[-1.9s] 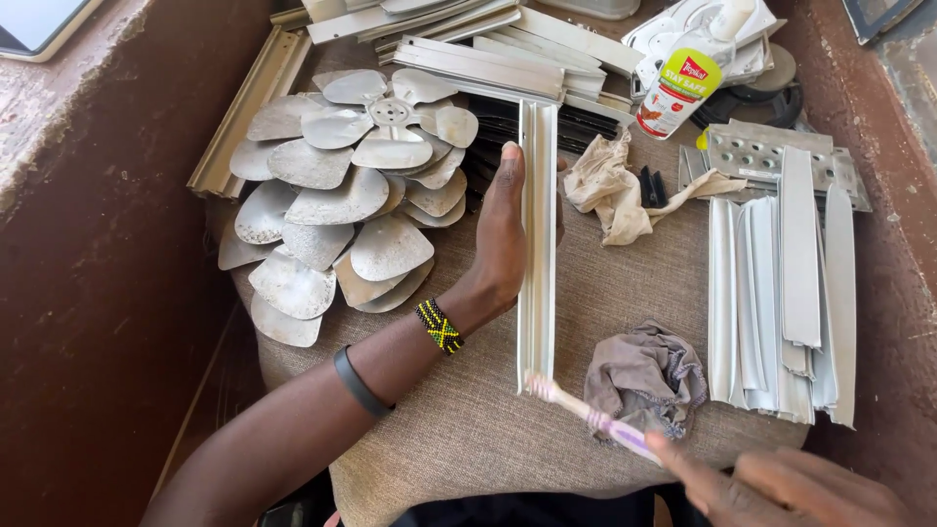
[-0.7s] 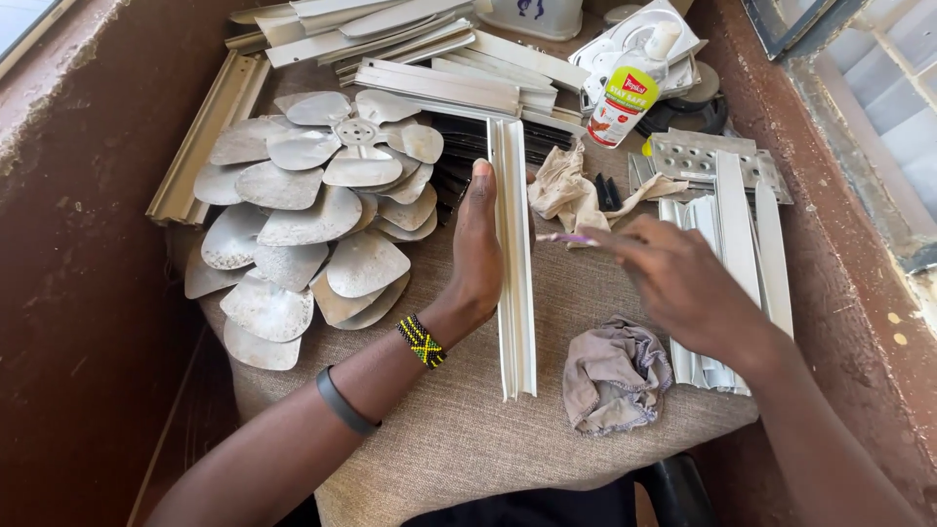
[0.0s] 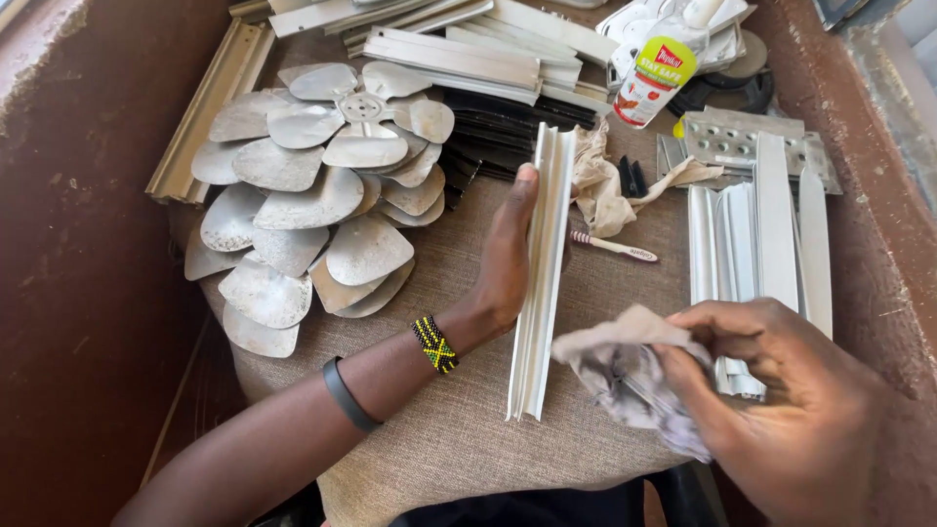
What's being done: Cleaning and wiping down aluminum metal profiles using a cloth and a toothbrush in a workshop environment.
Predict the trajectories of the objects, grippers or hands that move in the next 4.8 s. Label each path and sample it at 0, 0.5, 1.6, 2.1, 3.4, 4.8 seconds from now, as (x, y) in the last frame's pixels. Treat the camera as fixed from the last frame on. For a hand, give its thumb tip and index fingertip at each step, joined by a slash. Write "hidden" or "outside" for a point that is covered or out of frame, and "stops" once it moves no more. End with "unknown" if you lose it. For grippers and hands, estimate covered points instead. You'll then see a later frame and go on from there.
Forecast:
grey-purple cloth: (637, 373) (532, 391) (573, 266) (620, 301) (605, 307) (650, 319)
long grooved aluminum profile: (540, 272) (547, 272) (571, 288) (571, 297) (563, 290) (769, 368)
left hand: (521, 174)/(580, 197) (526, 187)/(538, 170) (544, 185)/(582, 203) (554, 199)/(575, 203) (545, 175)/(583, 176) (650, 177)/(685, 239)
right hand: (674, 336)/(676, 314) (542, 408)/(529, 368) (541, 295)/(544, 248) (642, 241)/(643, 222) (606, 294)/(608, 235) (662, 325)/(680, 273)

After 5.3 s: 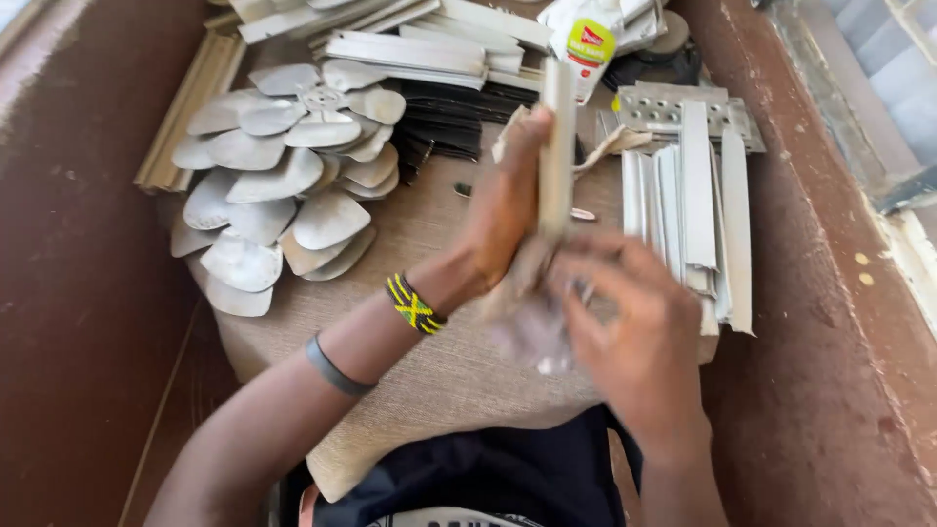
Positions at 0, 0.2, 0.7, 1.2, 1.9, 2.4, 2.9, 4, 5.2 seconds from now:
grey-purple cloth: (530, 310) (562, 472) (648, 468) (651, 469) (636, 458) (585, 414) (522, 399) (537, 389) (555, 350)
long grooved aluminum profile: (555, 183) (589, 177) (652, 183) (668, 183) (659, 191) stops
ridged white aluminum profile: (406, 51) (406, 51) (406, 51) (406, 51) (406, 51) (406, 51) (425, 64) outside (495, 261)
left hand: (543, 114)/(557, 156) (567, 67)/(604, 95) (642, 96)/(654, 120) (662, 118)/(653, 142) (637, 149)/(644, 126) (463, 100)/(495, 116) (435, 89)/(445, 61) outside (506, 211)/(515, 216)
right hand: (557, 293)/(554, 279) (580, 465)/(553, 439) (681, 479)/(654, 452) (689, 489)/(658, 467) (676, 494)/(647, 495) (610, 391)/(585, 392) (547, 363)/(518, 366) (555, 357)/(530, 366) (552, 339)/(565, 295)

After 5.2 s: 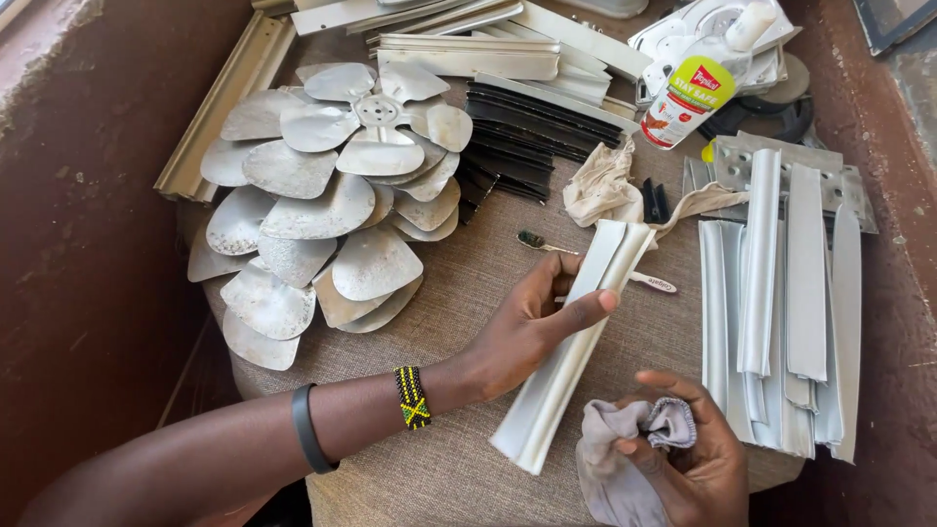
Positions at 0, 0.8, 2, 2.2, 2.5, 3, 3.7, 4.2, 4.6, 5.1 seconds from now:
grey-purple cloth: (625, 454) (594, 366) (548, 432) (587, 364) (551, 434) (583, 398) (521, 476) (539, 446) (592, 404) (617, 401)
ridged white aluminum profile: (572, 346) (540, 356) (534, 353) (538, 353) (537, 347) (537, 350) (533, 323) (534, 317) (577, 321) (585, 333)
left hand: (602, 294)/(601, 288) (559, 262)/(566, 312) (548, 253)/(534, 305) (550, 254)/(537, 304) (540, 250)/(549, 309) (540, 248)/(532, 310) (525, 238)/(519, 303) (539, 229)/(540, 286) (582, 242)/(623, 263) (587, 242)/(638, 298)
right hand: (625, 442)/(640, 383) (564, 354)/(583, 322) (528, 414)/(522, 382) (543, 355)/(564, 334) (524, 423)/(531, 407) (555, 386)/(562, 374) (506, 442)/(510, 457) (512, 428)/(515, 423) (576, 387)/(583, 363) (609, 411)/(611, 363)

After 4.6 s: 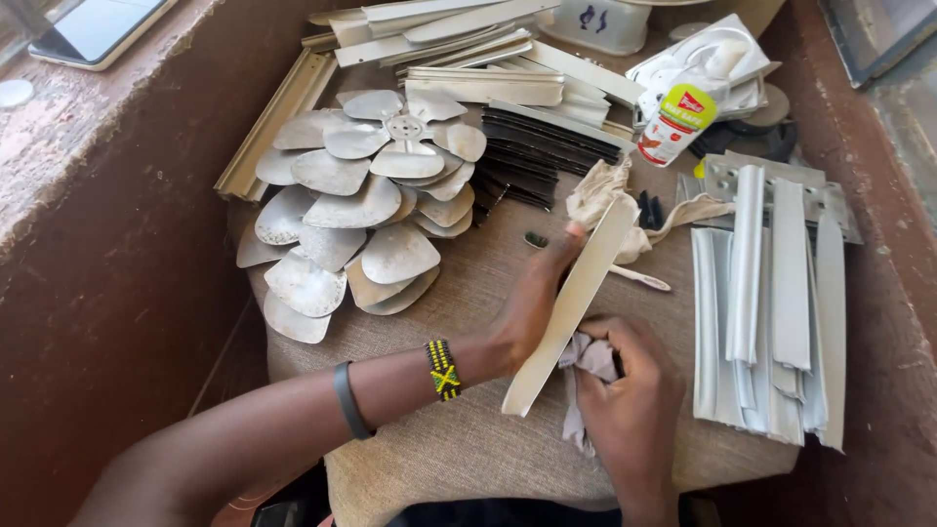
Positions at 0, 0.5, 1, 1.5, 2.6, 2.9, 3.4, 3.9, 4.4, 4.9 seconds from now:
grey-purple cloth: (586, 373) (606, 363) (597, 325) (583, 385) (549, 398) (545, 391) (570, 374) (598, 291) (598, 343) (609, 331)
ridged white aluminum profile: (574, 303) (582, 315) (575, 331) (577, 333) (575, 315) (576, 307) (575, 316) (565, 337) (569, 325) (574, 328)
left hand: (575, 225)/(614, 251) (581, 230)/(628, 282) (585, 246)/(635, 289) (583, 246)/(644, 276) (569, 238)/(630, 269) (569, 237)/(630, 269) (569, 237)/(626, 274) (582, 241)/(614, 263) (580, 238)/(627, 278) (587, 247)/(617, 283)
right hand: (573, 360)/(578, 336) (600, 375)/(600, 328) (604, 314)/(604, 281) (564, 374)/(572, 339) (541, 407)/(530, 399) (530, 407)/(525, 390) (558, 372)/(555, 352) (586, 269)/(591, 261) (581, 305)/(588, 276) (600, 311)/(609, 277)

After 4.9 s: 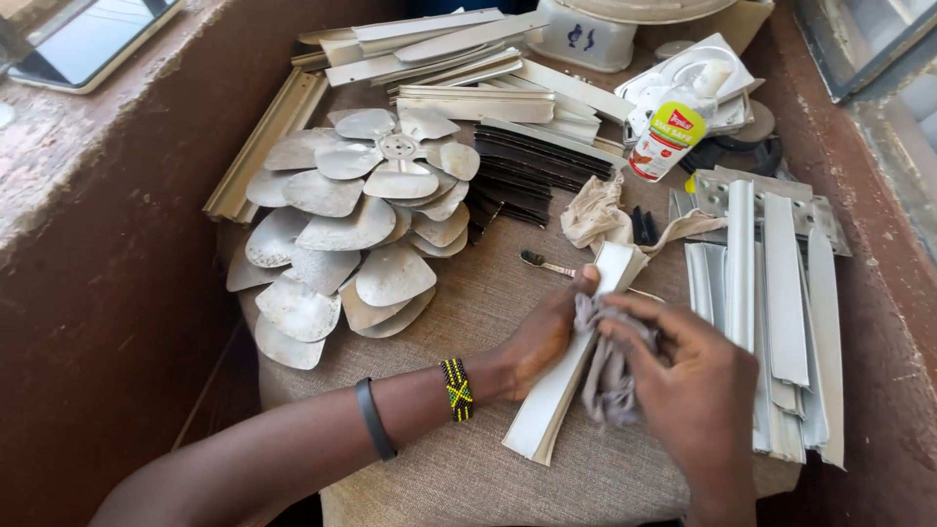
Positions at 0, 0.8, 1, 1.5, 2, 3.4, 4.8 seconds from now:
grey-purple cloth: (611, 359) (583, 383) (547, 436) (550, 446) (550, 470) (649, 476) (574, 431)
ridged white aluminum profile: (574, 354) (566, 342) (568, 334) (565, 333) (564, 342) stops
left hand: (586, 272)/(616, 308) (572, 255)/(637, 306) (569, 254)/(630, 301) (558, 253)/(613, 298) (564, 254)/(616, 299) (580, 249)/(618, 312) (577, 253)/(608, 322)
right hand: (601, 339)/(609, 304) (577, 370)/(591, 340) (548, 442)/(553, 411) (548, 450)/(550, 429) (547, 467)/(541, 434) (656, 423)/(655, 407) (555, 422)/(564, 419)

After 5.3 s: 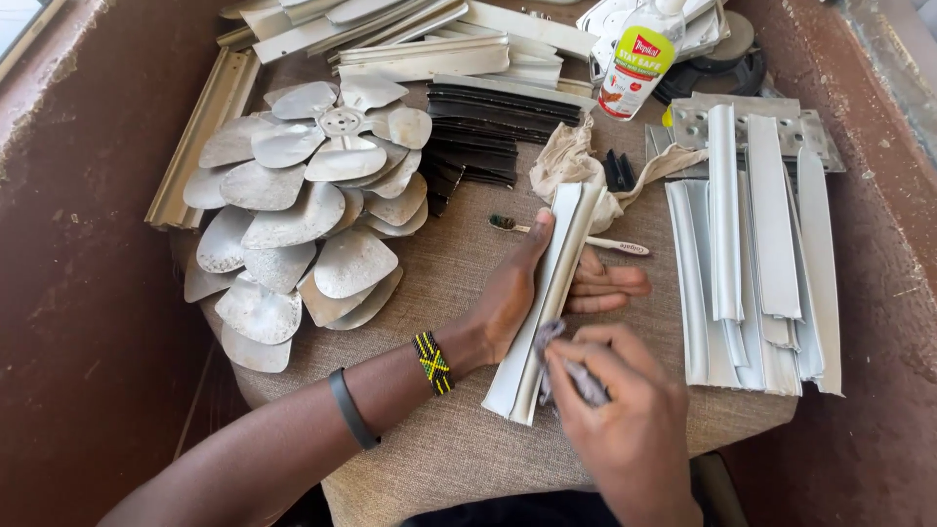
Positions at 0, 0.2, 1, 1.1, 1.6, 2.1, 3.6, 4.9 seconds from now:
grey-purple cloth: (564, 369) (548, 398) (621, 326) (644, 308) (617, 338) (579, 399) (604, 344) (568, 364)
ridged white aluminum profile: (545, 303) (547, 306) (559, 313) (559, 315) (561, 318) (564, 319) (559, 328) (546, 362)
left hand: (549, 213)/(597, 280) (554, 216)/(599, 287) (570, 223)/(598, 282) (567, 223)/(597, 276) (577, 224)/(640, 280) (577, 223)/(652, 288) (575, 213)/(598, 285) (541, 216)/(601, 236)
right hand: (549, 364)/(558, 344) (523, 397)/(532, 380) (603, 278)/(620, 258) (626, 278)/(638, 254) (589, 337)/(589, 318) (560, 387)/(544, 364) (607, 300)/(593, 278) (572, 349)/(570, 298)

